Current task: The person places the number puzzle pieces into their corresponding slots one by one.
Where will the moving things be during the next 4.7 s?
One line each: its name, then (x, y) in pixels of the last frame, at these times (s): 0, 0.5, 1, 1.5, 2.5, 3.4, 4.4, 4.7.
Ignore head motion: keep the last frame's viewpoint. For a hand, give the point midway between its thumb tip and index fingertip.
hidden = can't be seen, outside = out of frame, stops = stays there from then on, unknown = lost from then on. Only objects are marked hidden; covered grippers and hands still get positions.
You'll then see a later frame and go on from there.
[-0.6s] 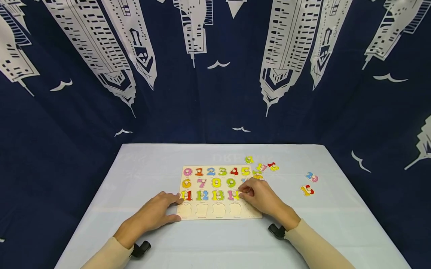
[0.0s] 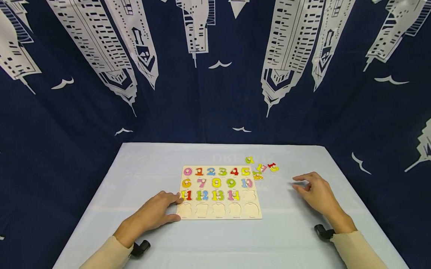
orange and red number 15 piece: (308, 191) (307, 192) (297, 190) (267, 192) (248, 195) stops
green and orange number 16 piece: (258, 176) (258, 176) (258, 176) (258, 176) (258, 176) (256, 175) (232, 182) (207, 198)
right hand: (297, 184) (312, 191) (303, 190) (272, 192) (254, 197) (262, 176) (239, 182) (213, 197)

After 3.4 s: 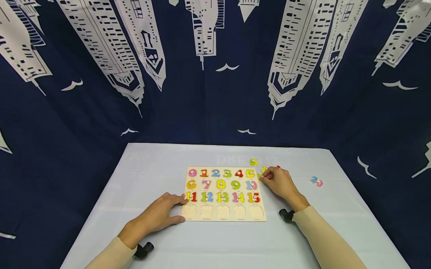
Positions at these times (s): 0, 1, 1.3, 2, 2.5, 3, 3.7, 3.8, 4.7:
green and orange number 16 piece: (261, 177) (237, 184) (212, 200) (189, 211) stops
right hand: (267, 178) (244, 184) (218, 199) (195, 211) (195, 210) (213, 196) (269, 164) (271, 165) (271, 168)

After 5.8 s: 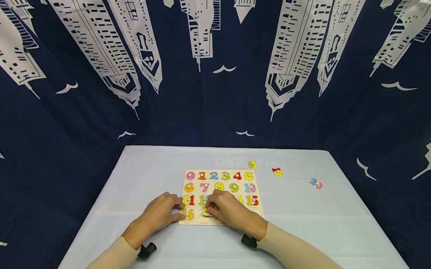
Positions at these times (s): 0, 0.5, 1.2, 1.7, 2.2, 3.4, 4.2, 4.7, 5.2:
red and yellow number 18 piece: (277, 172) (277, 172) (277, 172) (277, 172) (277, 172) (275, 172) (238, 190) (220, 216) (220, 215)
right hand: (212, 209) (206, 214) (209, 214) (232, 189) (271, 168) (279, 171) (242, 191) (224, 213) (224, 214)

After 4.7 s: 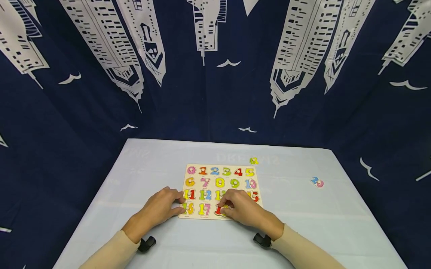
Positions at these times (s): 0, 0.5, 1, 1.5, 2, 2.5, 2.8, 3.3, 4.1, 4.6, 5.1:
yellow and green number 19 piece: (254, 161) (254, 161) (254, 161) (254, 161) (254, 161) (254, 162) (256, 164) (261, 166) (240, 195) (237, 211) (238, 211)
right hand: (225, 209) (224, 210) (225, 210) (240, 185) (258, 161) (258, 161) (260, 162) (267, 165) (244, 195) (242, 212) (242, 213)

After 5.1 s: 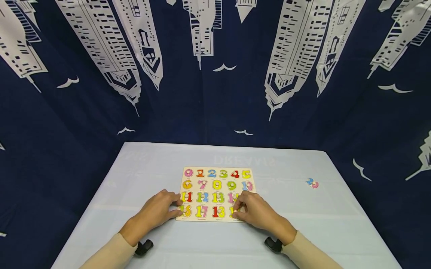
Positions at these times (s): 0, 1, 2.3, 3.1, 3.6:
blue and pink number 20 piece: (312, 183) (312, 183) (312, 182) (291, 184) (261, 203)
right hand: (239, 214) (284, 179) (318, 183) (295, 184) (265, 203)

